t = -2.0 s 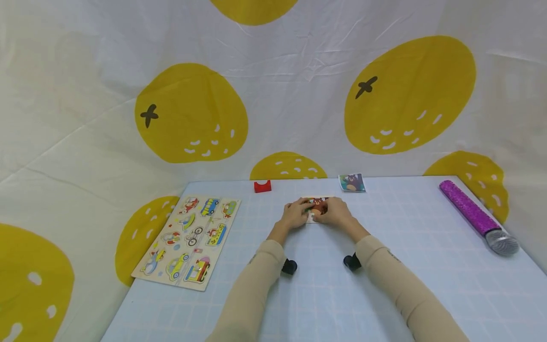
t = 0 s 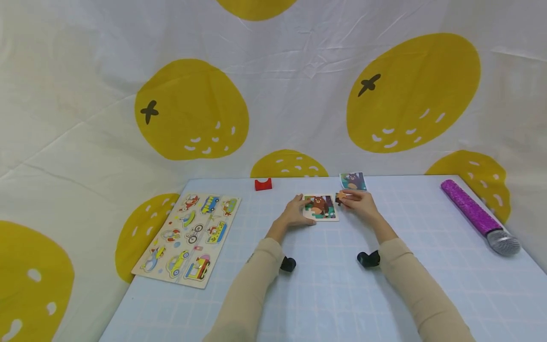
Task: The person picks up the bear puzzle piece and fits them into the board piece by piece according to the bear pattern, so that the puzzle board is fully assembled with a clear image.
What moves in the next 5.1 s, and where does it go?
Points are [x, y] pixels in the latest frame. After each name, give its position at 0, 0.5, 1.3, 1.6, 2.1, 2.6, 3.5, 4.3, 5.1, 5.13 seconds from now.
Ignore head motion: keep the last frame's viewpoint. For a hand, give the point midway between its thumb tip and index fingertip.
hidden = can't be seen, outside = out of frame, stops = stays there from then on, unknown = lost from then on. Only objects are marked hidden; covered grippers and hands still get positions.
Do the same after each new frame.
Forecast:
orange and brown bear puzzle piece: [341, 198] [327, 191] [323, 195] [325, 194] [329, 199] [327, 198] [330, 193] [326, 196] [322, 200] [322, 200]
right hand: [343, 196] [331, 192] [327, 194] [330, 194] [331, 196] [333, 196] [339, 194] [336, 197] [332, 199] [332, 199]

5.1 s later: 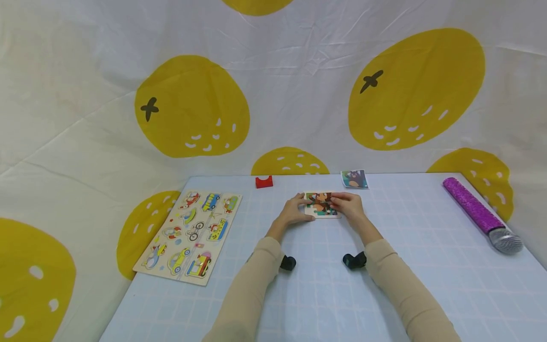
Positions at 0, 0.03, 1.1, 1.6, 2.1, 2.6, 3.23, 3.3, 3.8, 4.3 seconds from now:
orange and brown bear puzzle piece: [323, 198] [323, 198] [321, 194] [315, 202] [313, 208] [314, 210] [315, 205] [318, 203] [335, 197] [340, 198]
right hand: [333, 197] [333, 197] [325, 194] [317, 201] [313, 208] [311, 212] [315, 208] [317, 205] [337, 197] [333, 199]

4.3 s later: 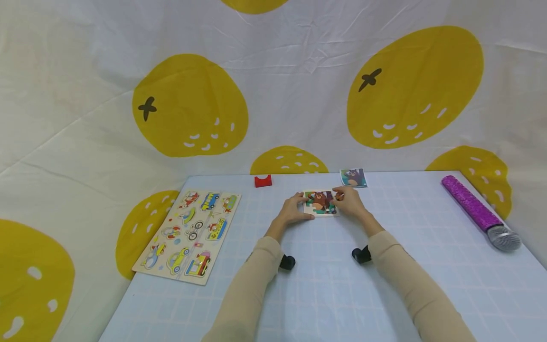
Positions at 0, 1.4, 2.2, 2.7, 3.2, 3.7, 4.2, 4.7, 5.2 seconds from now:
green puzzle piece: [320, 212] hidden [319, 209] [319, 204] [319, 199] [320, 210] stops
right hand: [332, 198] [318, 213] [322, 206] [323, 202] [325, 195] [321, 209] [315, 203] [313, 203] [321, 208]

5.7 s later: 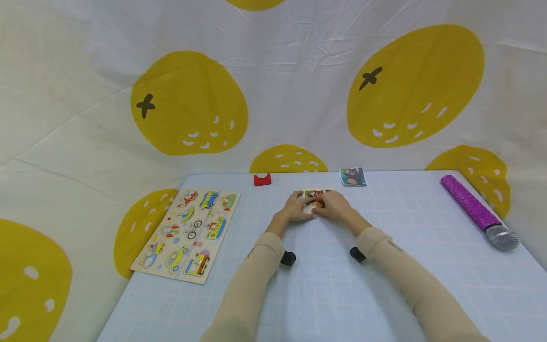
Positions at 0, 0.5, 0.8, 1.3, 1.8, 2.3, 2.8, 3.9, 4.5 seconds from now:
green puzzle piece: [319, 208] [319, 205] [318, 203] [337, 192] [340, 191] [330, 190] [314, 196] [307, 207] [309, 207]
right hand: [316, 210] [315, 205] [315, 201] [332, 190] [336, 190] [328, 193] [319, 192] [313, 205] [343, 198]

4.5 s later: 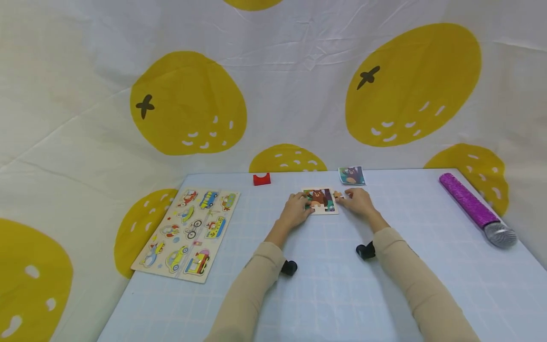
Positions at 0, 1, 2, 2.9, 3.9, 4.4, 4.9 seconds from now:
orange and brown bear puzzle piece: [338, 197] [322, 202] [315, 206] stops
right hand: [342, 197] [322, 201] [316, 209] [327, 208] [324, 209] [319, 209] unknown

